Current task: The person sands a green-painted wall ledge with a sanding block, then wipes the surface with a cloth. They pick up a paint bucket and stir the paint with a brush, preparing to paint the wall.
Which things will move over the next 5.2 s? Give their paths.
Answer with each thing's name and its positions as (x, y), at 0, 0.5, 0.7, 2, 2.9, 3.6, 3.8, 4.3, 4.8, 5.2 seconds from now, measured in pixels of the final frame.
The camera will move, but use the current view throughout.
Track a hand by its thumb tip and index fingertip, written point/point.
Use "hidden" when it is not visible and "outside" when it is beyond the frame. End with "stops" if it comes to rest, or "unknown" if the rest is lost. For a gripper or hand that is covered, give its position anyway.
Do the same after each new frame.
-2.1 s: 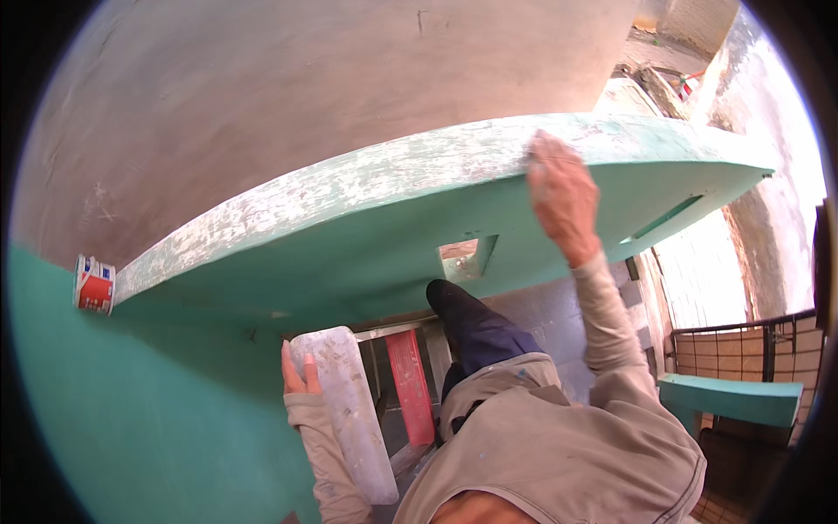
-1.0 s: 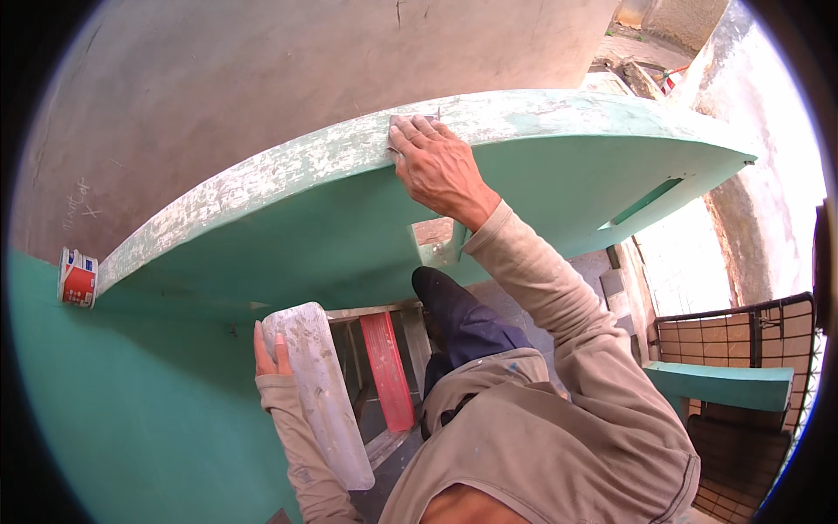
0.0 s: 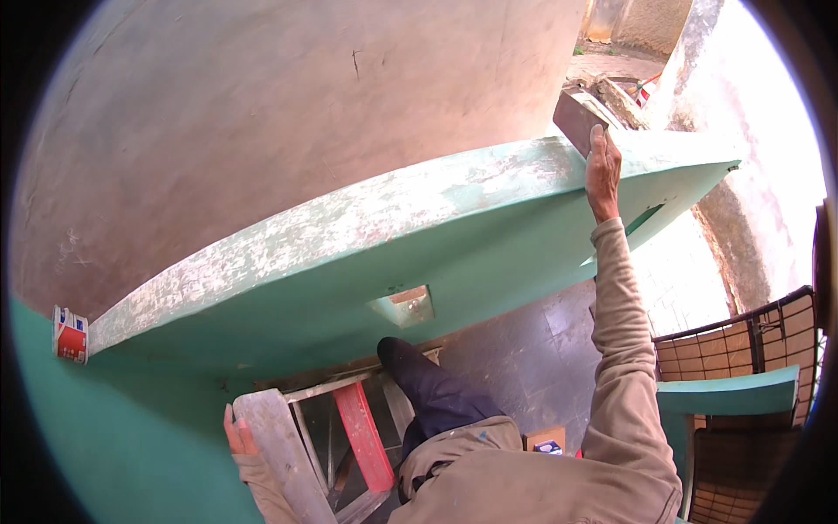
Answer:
folded reddish-brown sandpaper: (579, 122) (580, 123) (585, 122) (484, 172) (465, 170) (520, 158) (482, 162) (512, 163) (516, 147) (515, 148)
right hand: (600, 126)/(589, 138) (600, 130)/(589, 133) (601, 131)/(590, 134) (489, 172)/(496, 171) (472, 175)/(481, 176) (513, 171)/(511, 170) (473, 176)/(473, 178) (502, 183)/(500, 173) (513, 161)/(509, 156) (513, 163)/(508, 157)

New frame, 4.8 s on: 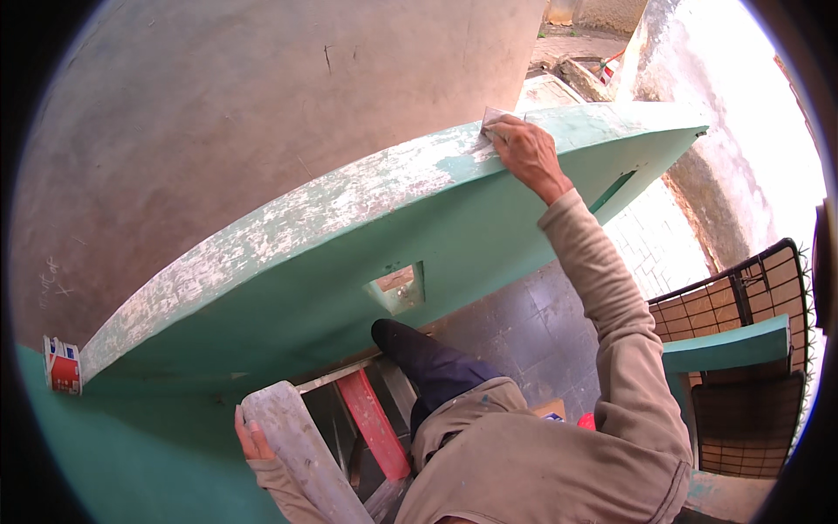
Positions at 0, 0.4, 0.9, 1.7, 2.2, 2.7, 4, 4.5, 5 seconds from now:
folded reddish-brown sandpaper: (498, 123) (497, 124) (494, 138) (493, 129) (546, 99) (558, 100) (559, 93) (564, 129) (566, 176)
left hand: (249, 425)/(240, 406) (251, 425)/(239, 406) (250, 426)/(239, 408) (248, 424)/(237, 406) (247, 425)/(233, 409) (242, 438)/(236, 418) (262, 430)/(235, 415) (235, 418)/(214, 407) (224, 400)/(200, 389)
right hand: (496, 136)/(492, 132) (496, 138)/(491, 133) (491, 157)/(486, 149) (494, 144)/(491, 141) (545, 103)/(539, 93) (577, 101)/(572, 92) (576, 92)/(575, 89) unknown

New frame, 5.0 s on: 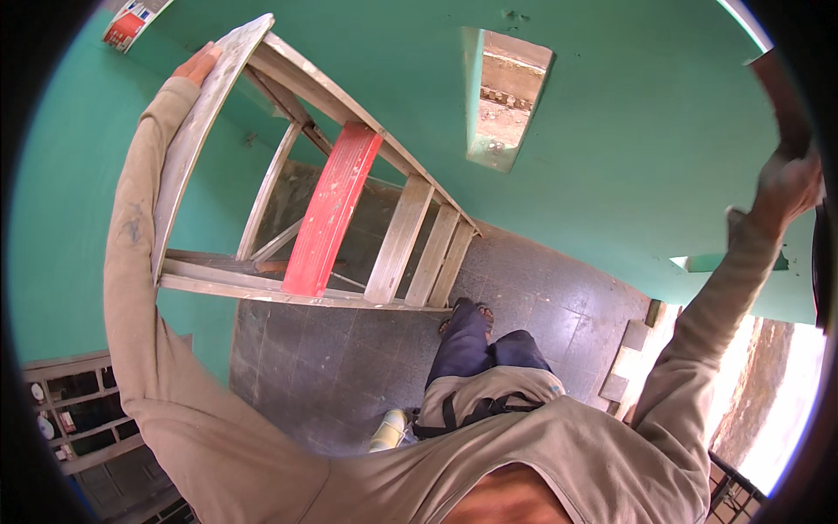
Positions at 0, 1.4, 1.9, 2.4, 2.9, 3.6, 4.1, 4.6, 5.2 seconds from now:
folded reddish-brown sandpaper: hidden hidden hidden (256, 295) (243, 282) (257, 299) (246, 302) (259, 309) (271, 315)
aluminium stepladder with a red step: (327, 214) (319, 212) (386, 208) (369, 220) (355, 215) (373, 225) (375, 224) (387, 227) (402, 227)
left hand: (213, 54)/(210, 46) (283, 177)/(286, 152) (316, 175)/(321, 147) (309, 170)/(302, 138) (306, 85)/(329, 105) (319, 88)/(336, 107) (311, 98)/(327, 113) (309, 100)/(324, 114) (308, 105)/(316, 120)

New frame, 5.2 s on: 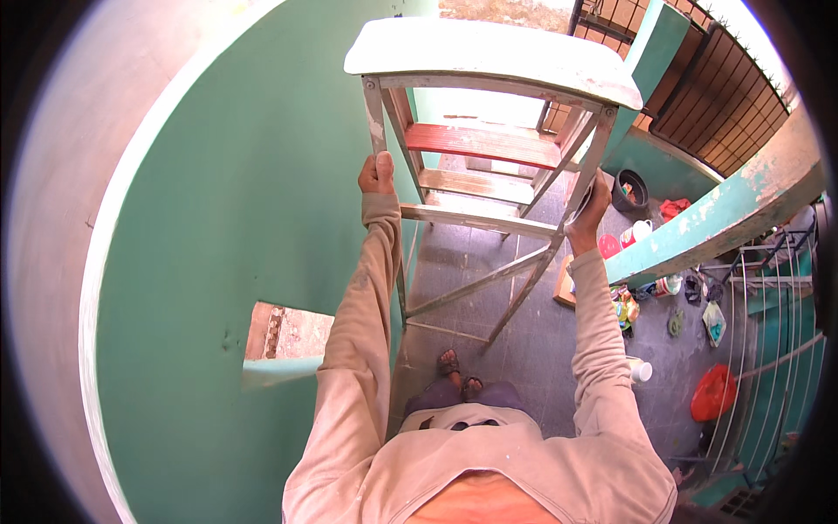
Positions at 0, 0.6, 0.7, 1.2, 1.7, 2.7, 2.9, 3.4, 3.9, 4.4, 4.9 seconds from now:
folded reddish-brown sandpaper: (581, 203) (585, 204) (582, 207) (574, 200) (578, 122) (524, 78) (521, 73) (514, 56) (486, 23) outside outside
aluminium stepladder with a red step: (481, 165) (481, 167) (474, 170) (460, 176) (424, 186) (471, 167) (487, 154) stops
left hand: (382, 152)/(386, 174) (384, 157)/(388, 175) (382, 161)/(388, 174) (419, 209)/(398, 217) (412, 212)/(391, 214) (508, 103)/(414, 100) (542, 37)/(458, 40) (489, 73)/(418, 110) (508, 83)/(444, 90) (408, 67)/(394, 78) (440, 88)/(408, 106)
right hand: (602, 170)/(584, 179) (597, 175)/(584, 183) (597, 173)/(580, 182) (581, 179)/(568, 179) (598, 108)/(579, 107) (531, 69)/(520, 67) (526, 63)/(513, 64) (518, 48)/(506, 52) (491, 16)/(475, 20) outside outside

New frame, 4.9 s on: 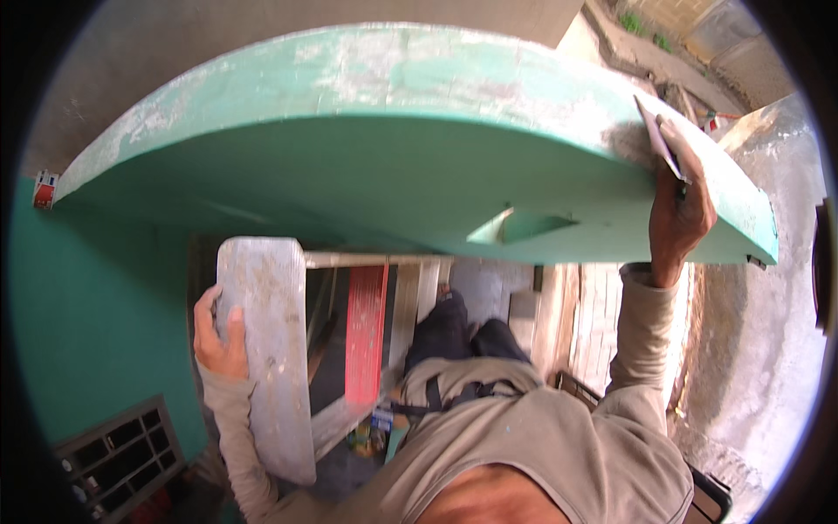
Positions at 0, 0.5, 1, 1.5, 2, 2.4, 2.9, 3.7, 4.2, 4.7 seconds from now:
folded reddish-brown sandpaper: (660, 139) (661, 135) (608, 139) (387, 108) (447, 124) (442, 108) (258, 85) (222, 136) (443, 136) (324, 104)
left hand: (233, 312)/(218, 289) (237, 311)/(222, 287) (243, 313)/(224, 285) (236, 300)/(232, 291) (243, 288)/(250, 304) (248, 288)/(256, 310) (258, 286)/(259, 304) (263, 283)/(264, 298) (256, 287)/(257, 297) (251, 281)/(254, 292)
right hand: (665, 152)/(671, 126) (663, 157)/(671, 127) (615, 183)/(607, 129) (407, 171)/(388, 103) (452, 189)/(436, 108) (461, 165)/(431, 90) (261, 127)/(245, 82) (235, 184)/(207, 130) (451, 201)/(431, 120) (320, 165)/(314, 92)

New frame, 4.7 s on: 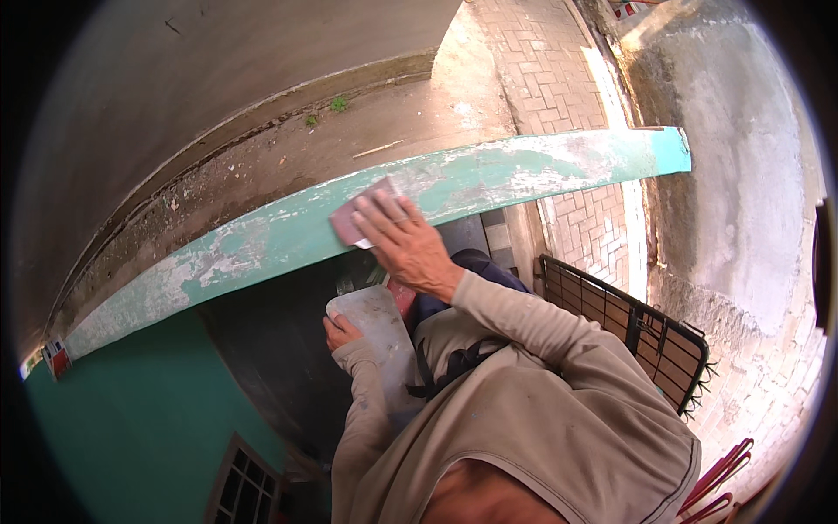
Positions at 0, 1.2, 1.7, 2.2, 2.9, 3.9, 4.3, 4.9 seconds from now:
folded reddish-brown sandpaper: (364, 214) (554, 155) (636, 151) (647, 150) (633, 137) (585, 171) (600, 165) (423, 167)
left hand: (333, 312)/(331, 315) (322, 320)/(317, 320) (322, 314)/(316, 316) stops
right hand: (379, 248)/(360, 214) (551, 185)/(556, 152) (626, 163)/(632, 150) (637, 159)/(645, 148) (628, 148)/(632, 133) (574, 196)/(586, 167) (594, 186)/(601, 160) (427, 204)/(424, 168)

